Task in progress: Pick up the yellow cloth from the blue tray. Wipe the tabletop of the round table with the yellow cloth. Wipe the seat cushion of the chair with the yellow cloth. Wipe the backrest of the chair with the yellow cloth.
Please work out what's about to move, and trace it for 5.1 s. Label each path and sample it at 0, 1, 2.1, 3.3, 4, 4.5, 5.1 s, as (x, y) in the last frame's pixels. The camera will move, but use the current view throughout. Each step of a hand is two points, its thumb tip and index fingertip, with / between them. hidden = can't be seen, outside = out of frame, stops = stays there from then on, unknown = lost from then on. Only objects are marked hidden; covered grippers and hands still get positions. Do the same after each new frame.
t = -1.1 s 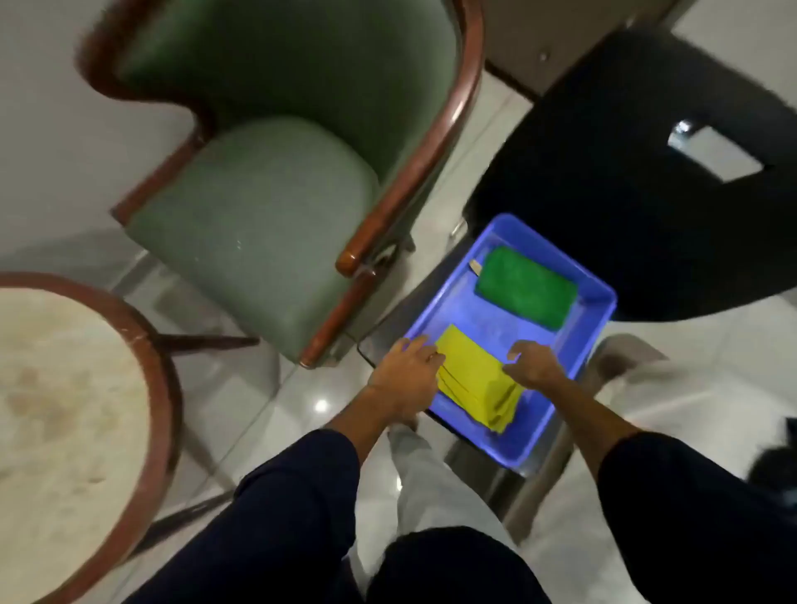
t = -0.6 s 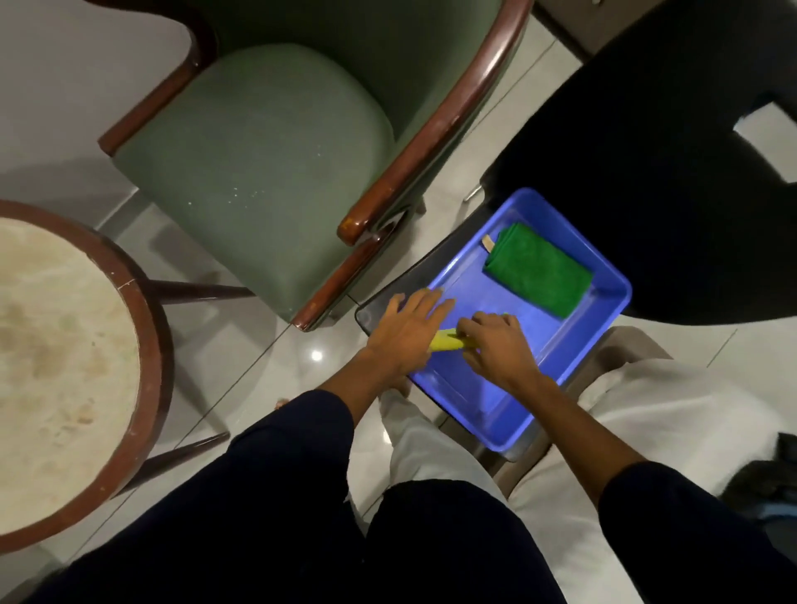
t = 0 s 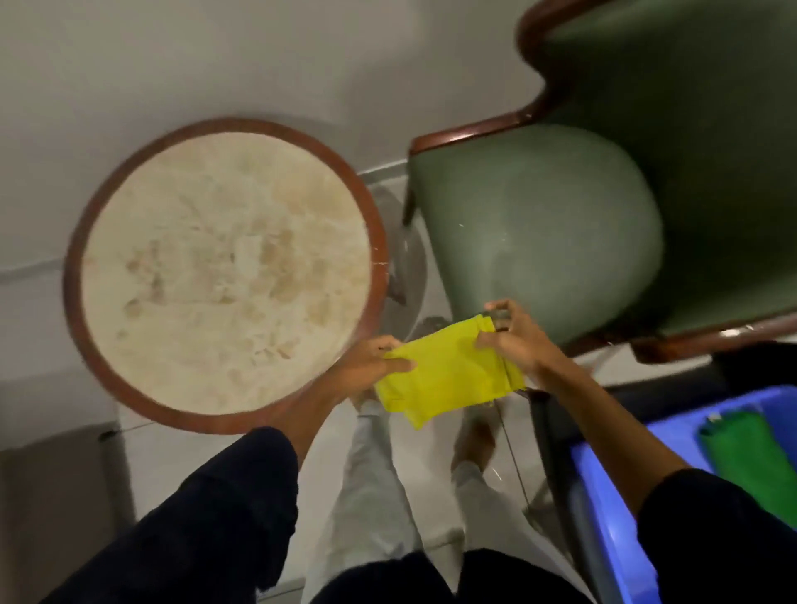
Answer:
yellow cloth: (448, 370) (315, 272) (516, 232) (551, 267) outside outside outside
left hand: (414, 366)/(409, 360) (273, 277)/(271, 260) (403, 225)/(389, 207) (501, 261)/(497, 262) outside outside (707, 17)/outside
right hand: (472, 343)/(482, 311) (303, 298)/(297, 266) (488, 239)/(507, 219) (543, 273)/(549, 280) outside outside outside

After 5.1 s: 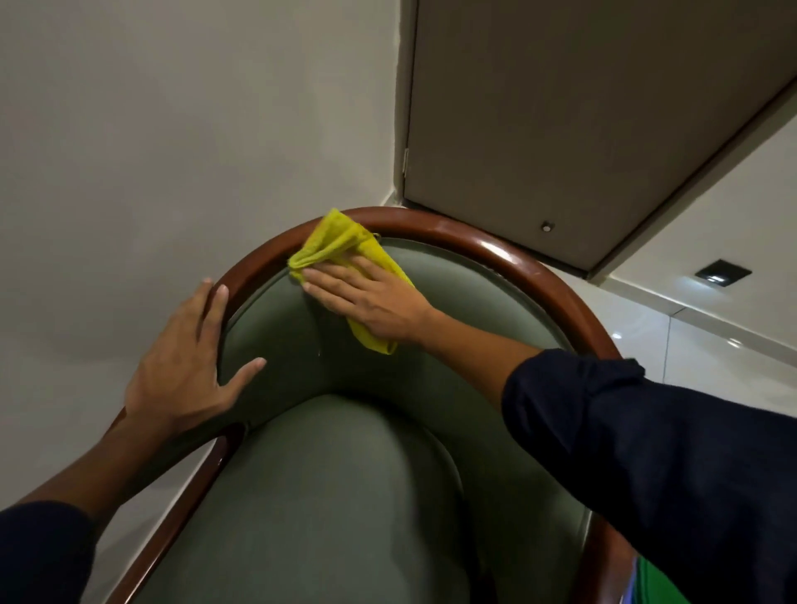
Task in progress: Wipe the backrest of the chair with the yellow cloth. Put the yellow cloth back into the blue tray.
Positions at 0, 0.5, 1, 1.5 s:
yellow cloth: (351, 276) (548, 477) outside outside
left hand: (259, 360)/(217, 286) (263, 378)/(218, 306) outside outside
right hand: (355, 302)/(317, 278) (538, 445)/(535, 412) outside/(511, 589) outside

